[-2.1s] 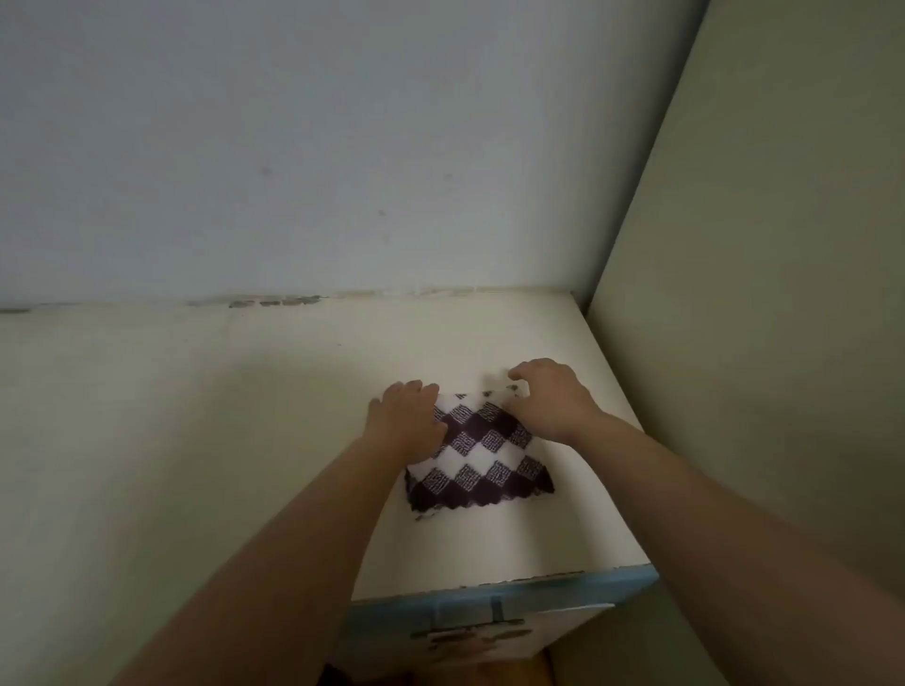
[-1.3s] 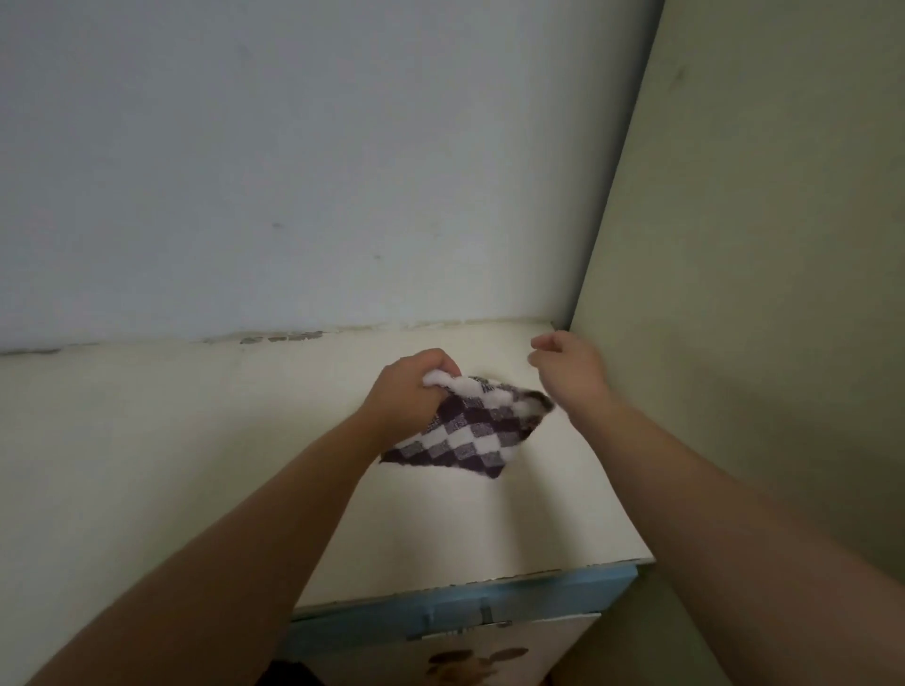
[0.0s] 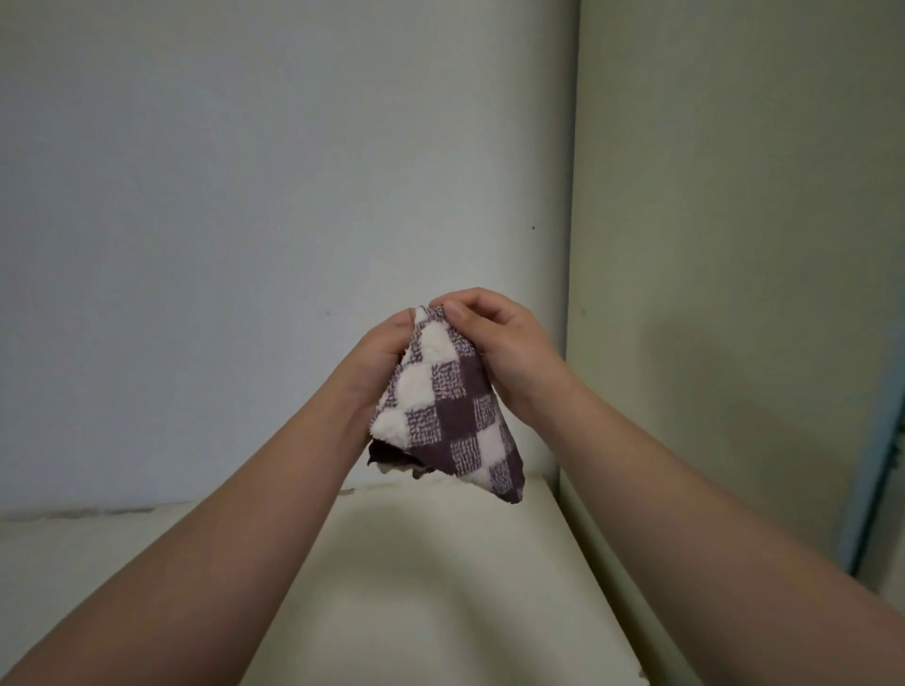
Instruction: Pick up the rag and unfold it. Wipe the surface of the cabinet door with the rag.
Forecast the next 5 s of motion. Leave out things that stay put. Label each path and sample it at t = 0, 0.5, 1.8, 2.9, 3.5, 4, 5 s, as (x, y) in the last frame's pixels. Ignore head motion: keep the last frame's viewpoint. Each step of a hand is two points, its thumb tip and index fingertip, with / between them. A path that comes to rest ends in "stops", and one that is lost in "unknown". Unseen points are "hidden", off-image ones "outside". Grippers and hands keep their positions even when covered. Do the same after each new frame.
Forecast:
purple and white checkered rag: (444, 406) outside outside outside outside outside outside
left hand: (450, 322)/(468, 319) (620, 289)/(654, 298) outside outside outside outside outside
right hand: (436, 310)/(431, 312) outside outside outside outside outside outside

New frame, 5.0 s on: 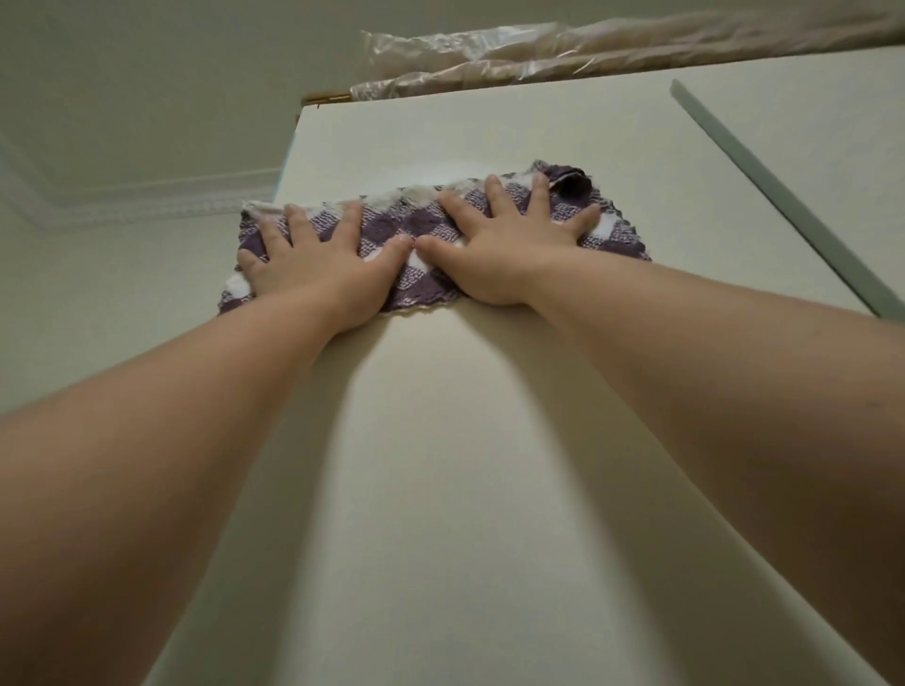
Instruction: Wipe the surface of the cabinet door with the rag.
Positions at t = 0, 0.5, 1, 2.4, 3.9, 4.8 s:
purple and white checkered rag: (428, 246) (635, 234) (489, 225) (615, 311) (444, 595) outside
left hand: (406, 232)/(356, 197) (626, 215)/(560, 172) (478, 212)/(413, 177) (622, 314)/(534, 237) (410, 645)/(318, 458) outside/(269, 635)
right hand: (417, 234)/(443, 185) (643, 224)/(668, 176) (506, 214)/(524, 170) (659, 324)/(691, 239) (468, 534)/(537, 410) outside/(501, 572)

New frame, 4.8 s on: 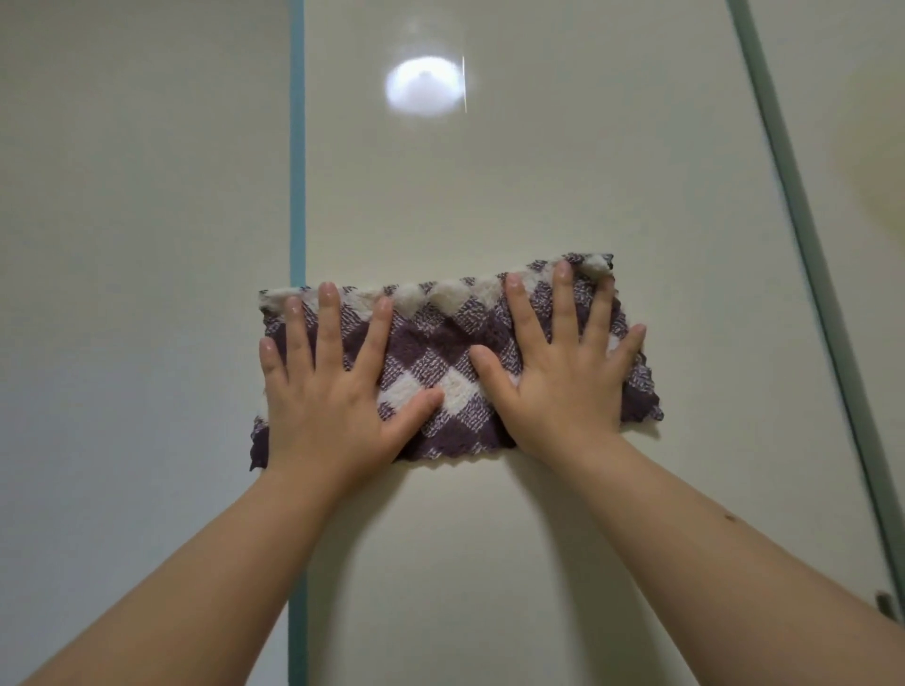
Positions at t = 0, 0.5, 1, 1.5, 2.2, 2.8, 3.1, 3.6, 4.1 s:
purple and white checkered rag: (452, 368) (549, 349) (659, 377) (666, 479) (495, 541) outside outside outside outside
left hand: (436, 382)/(381, 306) (544, 364)/(478, 280) (661, 393)/(596, 302) (662, 488)/(596, 391) (477, 549)/(414, 451) outside/(409, 604) outside/(504, 589) outside/(602, 632) outside
right hand: (475, 345)/(512, 273) (585, 331)/(616, 257) (708, 365)/(737, 293) (708, 464)/(756, 399) (537, 529)/(572, 449) (545, 678)/(575, 580) (650, 671)/(692, 571) outside/(788, 621) outside/(765, 681)

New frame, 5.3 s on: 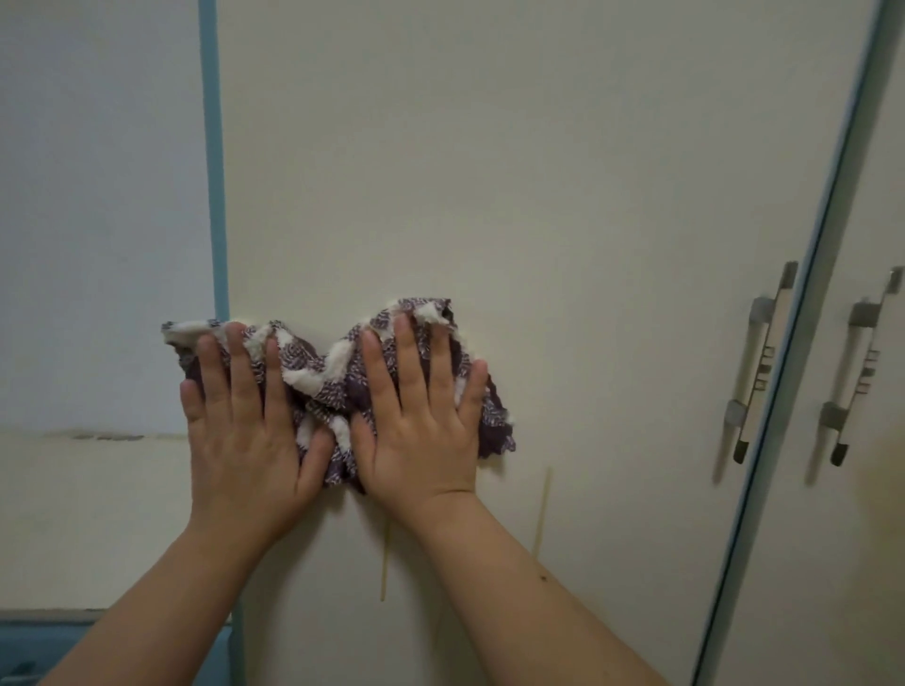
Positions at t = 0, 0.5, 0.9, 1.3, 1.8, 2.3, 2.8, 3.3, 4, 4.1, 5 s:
purple and white checkered rag: (339, 396) (517, 468) (639, 486) (618, 503) (408, 524) (332, 585) (432, 600) (587, 624) (545, 670) (506, 666) outside
left hand: (319, 411)/(257, 323) (514, 470)/(492, 391) (633, 502)/(646, 427) (576, 525)/(595, 434) (332, 622)/(299, 539) outside/(255, 627) (336, 660)/(266, 599) (341, 642)/(262, 605) (316, 659)/(267, 602) (318, 671)/(272, 608) outside/(275, 678)
right hand: (360, 403)/(378, 323) (543, 467)/(580, 404) (666, 503)/(705, 439) (593, 505)/(665, 431) (323, 540)/(374, 460) (267, 618)/(273, 556) (366, 625)/(394, 543) (529, 623)/(588, 545) (489, 659)/(561, 598) (449, 658)/(519, 596) outside

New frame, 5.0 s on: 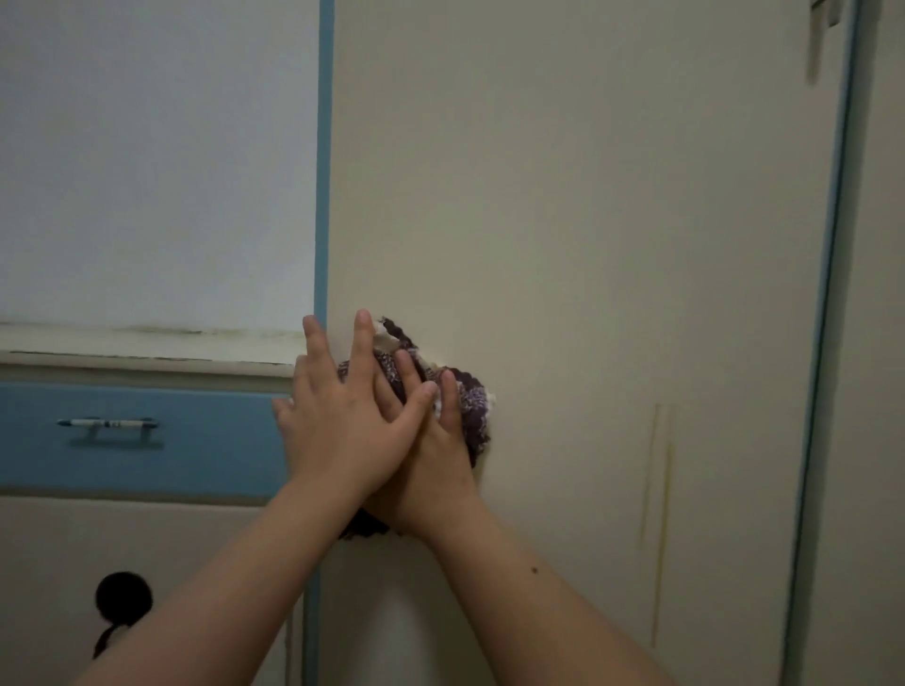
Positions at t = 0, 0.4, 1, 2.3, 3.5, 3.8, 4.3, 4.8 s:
purple and white checkered rag: (403, 424) (466, 434) (740, 464) (403, 492) (576, 620) (702, 648) outside outside
left hand: (432, 379)/(358, 304) (447, 421)/(356, 347) (456, 421)/(371, 351) (377, 472)/(305, 401) (460, 565)/(372, 500) (467, 566)/(372, 499) (458, 586)/(351, 525) (449, 634)/(356, 565)
right hand: (347, 451)/(354, 366) (421, 456)/(426, 379) (665, 450)/(726, 393) (321, 507)/(353, 435) (518, 645)/(525, 569) (632, 659)/(644, 584) outside/(708, 659) outside

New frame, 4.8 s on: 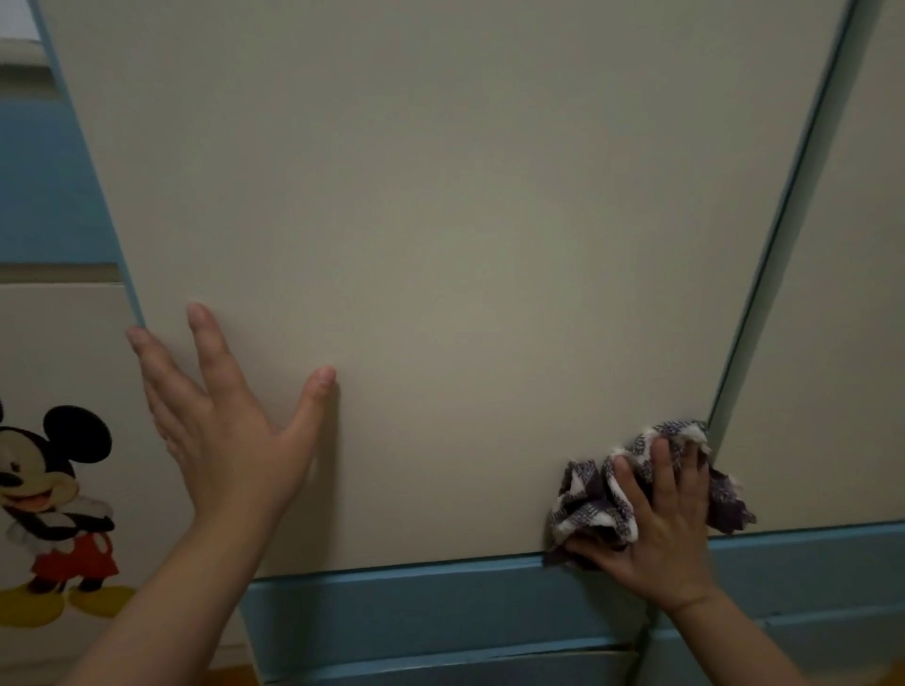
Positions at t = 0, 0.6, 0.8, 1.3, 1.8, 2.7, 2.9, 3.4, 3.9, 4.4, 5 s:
purple and white checkered rag: (648, 495) (493, 481) (409, 486) (270, 494) (255, 429) (665, 362) (621, 298) (262, 378) (312, 241) (721, 121) (328, 211)
left hand: (331, 364)/(193, 295) (253, 381)/(193, 302) (206, 412)/(153, 331) (138, 455)/(123, 377) (160, 468)/(121, 385) (245, 411)/(202, 347) (220, 409)/(192, 345) (193, 421)/(132, 356) (211, 320)/(130, 239) (195, 234)/(121, 185) (72, 201)/(70, 167)
right hand: (563, 522)/(613, 436) (425, 530)/(433, 436) (358, 536)/(348, 453) (250, 538)/(205, 463) (233, 466)/(174, 406) (589, 340)/(680, 280) (524, 296)/(610, 211) (208, 438)/(175, 360) (248, 302)/(220, 192) (621, 115)/outside (270, 299)/(237, 154)

